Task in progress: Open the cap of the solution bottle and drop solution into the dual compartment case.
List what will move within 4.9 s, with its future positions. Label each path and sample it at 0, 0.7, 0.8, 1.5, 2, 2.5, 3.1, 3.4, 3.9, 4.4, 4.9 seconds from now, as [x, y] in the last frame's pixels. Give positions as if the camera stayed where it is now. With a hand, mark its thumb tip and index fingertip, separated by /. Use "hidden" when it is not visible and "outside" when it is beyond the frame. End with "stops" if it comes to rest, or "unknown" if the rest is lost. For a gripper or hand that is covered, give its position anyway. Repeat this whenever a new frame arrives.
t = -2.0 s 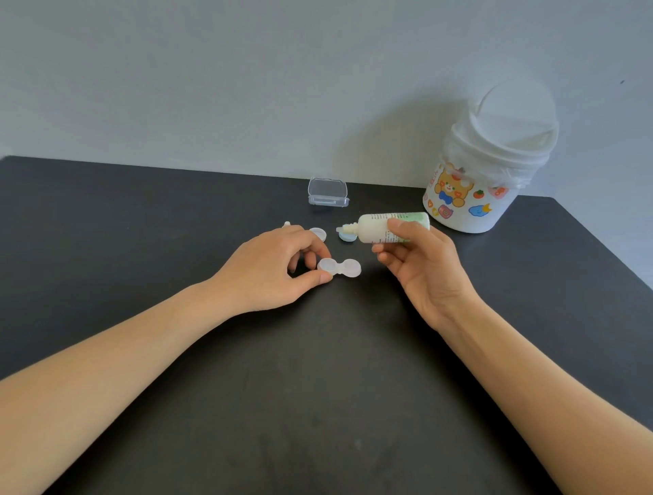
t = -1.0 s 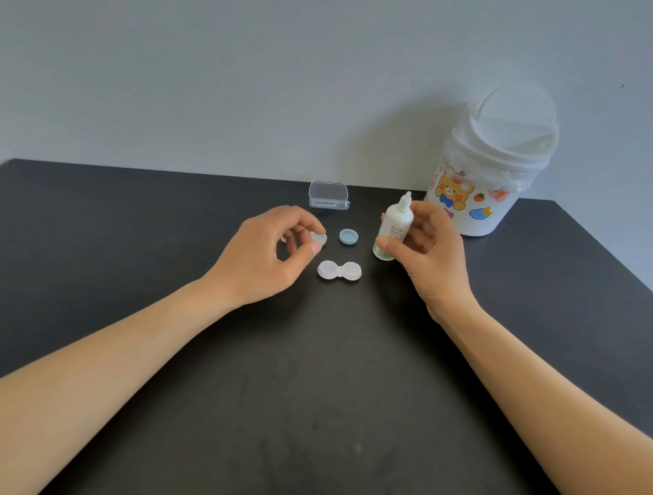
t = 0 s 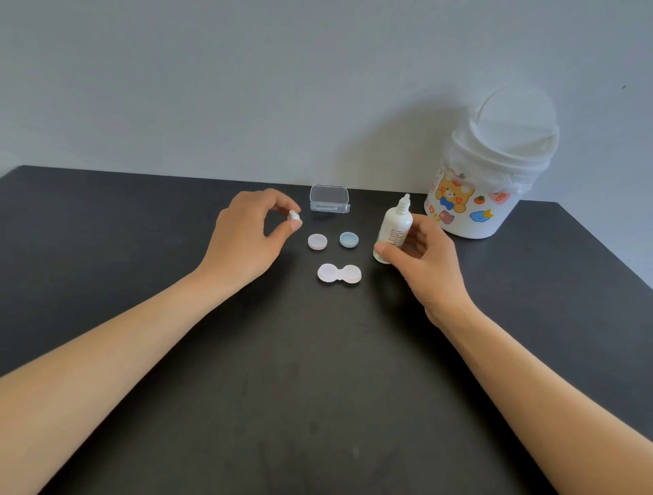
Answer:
small white bottle cap: [293, 216] [419, 188] [415, 192] [410, 199] [411, 199] [410, 200] [411, 201] [410, 201] [412, 200] [413, 199] [404, 201]
left hand: [298, 218]/[299, 211] [417, 193]/[418, 184] [412, 197]/[416, 188] [390, 205]/[408, 185] [411, 206]/[416, 188] [419, 209]/[413, 190] [410, 206]/[415, 185] [407, 205]/[415, 185] [416, 204]/[405, 198] [414, 205]/[406, 199] [329, 216]/[336, 207]

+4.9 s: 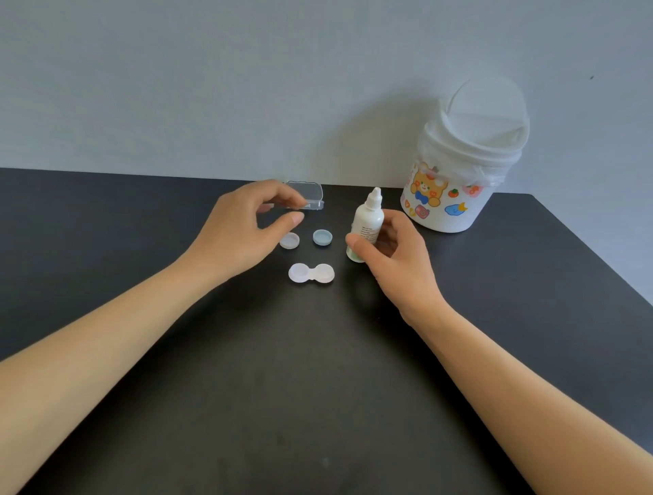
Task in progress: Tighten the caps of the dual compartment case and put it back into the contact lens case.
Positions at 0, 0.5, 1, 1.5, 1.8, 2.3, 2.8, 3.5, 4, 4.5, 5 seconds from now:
white solution bottle: [366, 227] [369, 175] [361, 163] stops
small white bottle cap: [374, 197] [378, 145] [366, 137] stops
round white lens case cap: [290, 241] [290, 241] [290, 241] [290, 241] [290, 241] [290, 241] [291, 239] [276, 212] [292, 225] [295, 259] [301, 267]
round blue lens case cap: [322, 238] [322, 238] [322, 238] [322, 238] [322, 238] [322, 238] [323, 237] [344, 223] [339, 238] [333, 260] [326, 269]
left hand: [299, 214]/[306, 204] [285, 229]/[291, 218] [294, 230]/[288, 219] [294, 232]/[289, 220] [296, 235]/[289, 220] [296, 243]/[287, 224] [297, 240]/[291, 232] [284, 219]/[269, 213] [301, 232]/[298, 222] [295, 267]/[300, 250] [308, 276]/[313, 262]
right hand: [348, 237]/[364, 216] [355, 181]/[370, 169] [352, 170]/[374, 157] [355, 183]/[386, 165] [343, 196]/[369, 176] [320, 240]/[327, 222] [318, 238]/[322, 231] [338, 229]/[345, 221] [339, 244]/[331, 229] [329, 271]/[328, 249] [324, 279]/[316, 259]

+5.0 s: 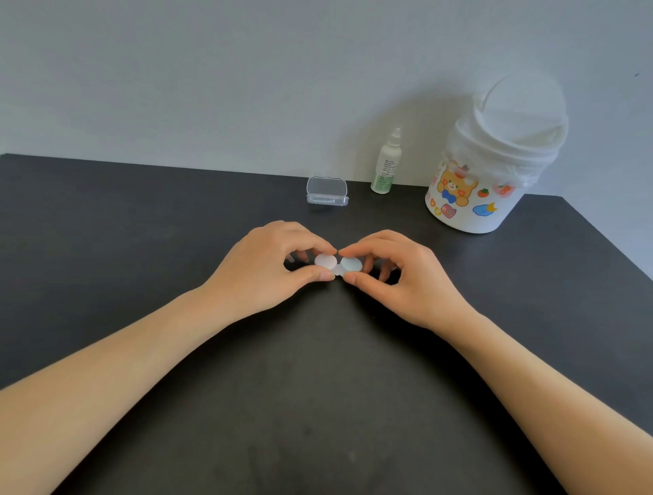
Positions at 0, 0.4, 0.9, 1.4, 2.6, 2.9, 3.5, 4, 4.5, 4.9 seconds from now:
right hand: [349, 274]/[342, 254] [348, 275]/[340, 257] [343, 265]/[339, 247] [341, 267]/[340, 247] [339, 267]/[347, 224] [341, 267]/[348, 225] [351, 266]/[347, 221] [347, 264]/[348, 216] [345, 265]/[346, 224] [341, 266]/[361, 242]

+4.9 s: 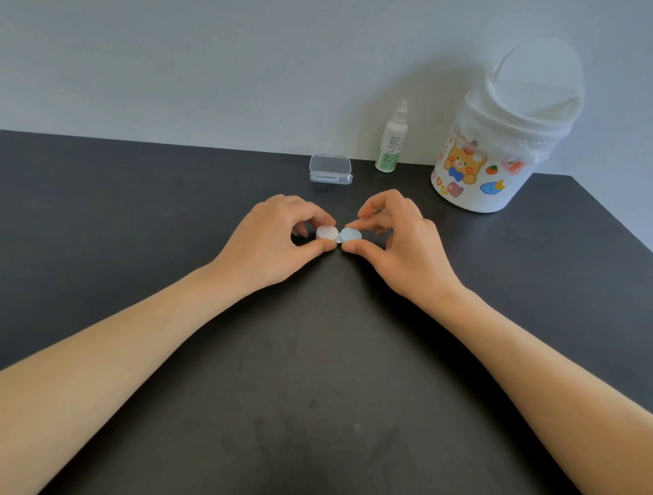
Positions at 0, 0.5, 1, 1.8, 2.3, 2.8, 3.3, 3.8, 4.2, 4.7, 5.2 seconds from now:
round blue lens case cap: [350, 235] [350, 235] [351, 235] [350, 235] [350, 235] [351, 235] [351, 236] [351, 237] [351, 236] [361, 230] [363, 233]
left hand: [335, 244]/[335, 226] [335, 244]/[335, 228] [334, 242]/[337, 227] [334, 238]/[341, 225] [340, 238]/[332, 218] [340, 236]/[334, 222] [331, 239]/[322, 228] [325, 242]/[305, 231] [330, 240]/[314, 230] [328, 197]/[323, 183] [331, 170]/[329, 164]
right hand: [345, 244]/[365, 220] [340, 249]/[352, 212] [348, 245]/[347, 226] [348, 245]/[346, 228] [347, 245]/[347, 228] [348, 244]/[346, 227] [349, 244]/[346, 227] [348, 244]/[344, 229] [347, 244]/[347, 228] [359, 240]/[354, 224] [359, 241]/[356, 224]

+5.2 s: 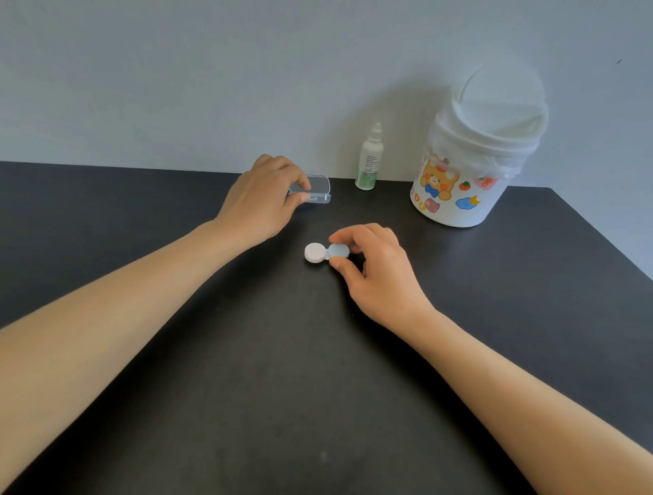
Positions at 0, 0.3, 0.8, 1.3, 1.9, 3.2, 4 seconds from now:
white dual compartment lens case: [326, 254] [327, 254] [326, 265] [325, 268] [326, 269] [331, 244] [315, 248]
round white lens case cap: [315, 252] [315, 251] [315, 265] [315, 269] [315, 269] [320, 241] [306, 245]
round blue lens case cap: [339, 251] [338, 250] [338, 260] [337, 264] [338, 265] [344, 242] [327, 247]
clear hinged plastic box: [313, 191] [316, 193] [313, 232] stops
small light blue tweezers: [315, 198] [317, 203] [314, 244] [306, 245] [316, 245] [304, 225] [301, 221]
left hand: [307, 190]/[305, 184] [309, 198]/[307, 199] [306, 251]/[305, 250] [301, 233]/[303, 232] [304, 248]/[304, 243] [298, 239]/[294, 236] [299, 236]/[294, 232]
right hand: [335, 260]/[332, 243] [335, 258]/[333, 234] [336, 270]/[331, 243] [338, 274]/[327, 255] [337, 275]/[328, 255] [342, 251]/[338, 233] [325, 257]/[320, 235]

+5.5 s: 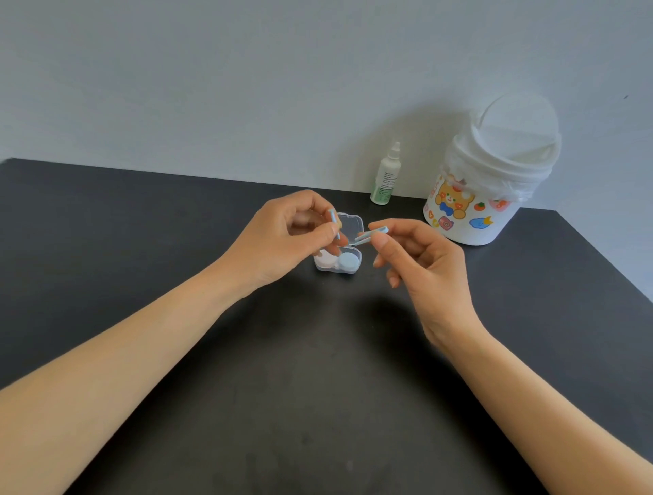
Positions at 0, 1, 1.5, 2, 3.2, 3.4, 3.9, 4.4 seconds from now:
small light blue tweezers: [370, 236] [366, 242] [346, 245] [343, 241] [337, 251] [337, 251] hidden hidden
left hand: [333, 229]/[335, 227] [352, 248]/[354, 233] [343, 245]/[343, 245] [335, 266]/[314, 189] [335, 270]/[325, 209] [336, 271]/[328, 219] [332, 244]/[330, 233] [330, 248]/[327, 236]
right hand: [379, 236]/[374, 230] [376, 245]/[372, 235] [357, 247]/[356, 242] [355, 239]/[357, 238] [370, 228]/[361, 201] [364, 234]/[351, 211] [356, 254]/[351, 248] [350, 267]/[348, 261]

